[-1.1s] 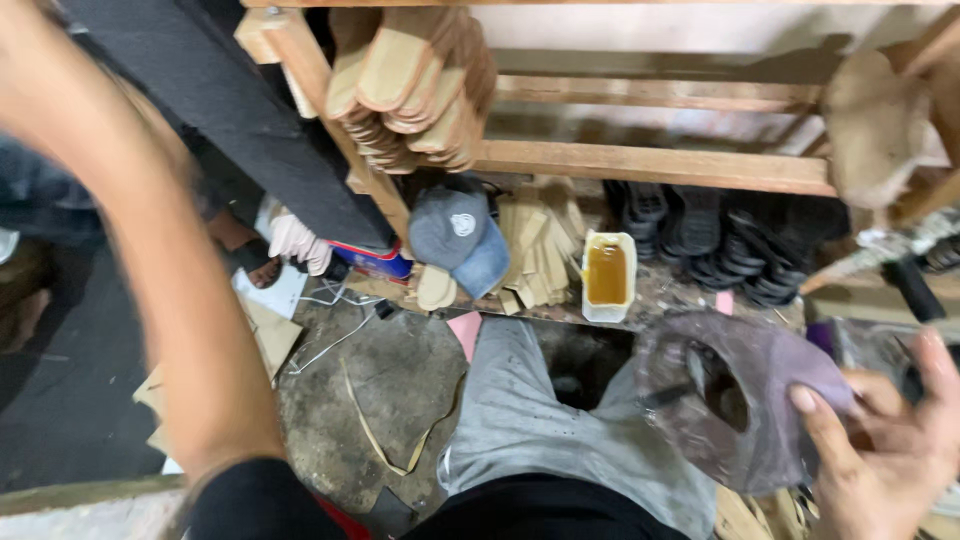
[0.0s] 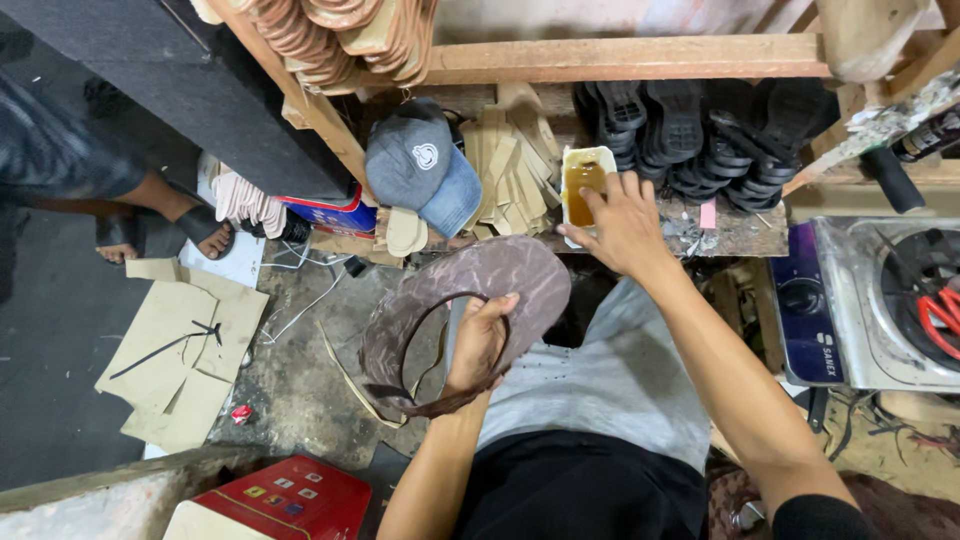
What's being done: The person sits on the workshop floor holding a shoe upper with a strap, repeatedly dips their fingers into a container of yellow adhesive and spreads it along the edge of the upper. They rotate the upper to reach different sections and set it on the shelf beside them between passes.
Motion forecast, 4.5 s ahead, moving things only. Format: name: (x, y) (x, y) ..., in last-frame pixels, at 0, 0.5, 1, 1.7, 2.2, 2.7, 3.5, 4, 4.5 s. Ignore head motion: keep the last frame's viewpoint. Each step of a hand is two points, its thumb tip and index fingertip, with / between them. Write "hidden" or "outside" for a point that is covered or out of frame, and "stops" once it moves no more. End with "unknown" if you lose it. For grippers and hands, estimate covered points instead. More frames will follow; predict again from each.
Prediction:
brown patterned shoe upper with black strap: (468, 307) (473, 310) (488, 312) (484, 314) (469, 317) (473, 325) (499, 328) (484, 318) (520, 332)
left hand: (509, 295)/(514, 282) (523, 306)/(538, 292) (537, 317)/(560, 289) (527, 297)/(548, 279) (517, 293)/(538, 287) (510, 298)/(521, 297) (541, 298)/(552, 277) (524, 287)/(538, 274) (553, 300)/(564, 284)
right hand: (561, 231)/(584, 188) (655, 224)/(605, 243) (738, 247)/(604, 266) (700, 283)/(602, 253) (671, 293)/(595, 247) (583, 230)/(591, 201) (680, 274)/(595, 239) (646, 323)/(586, 266) (579, 269)/(615, 172)

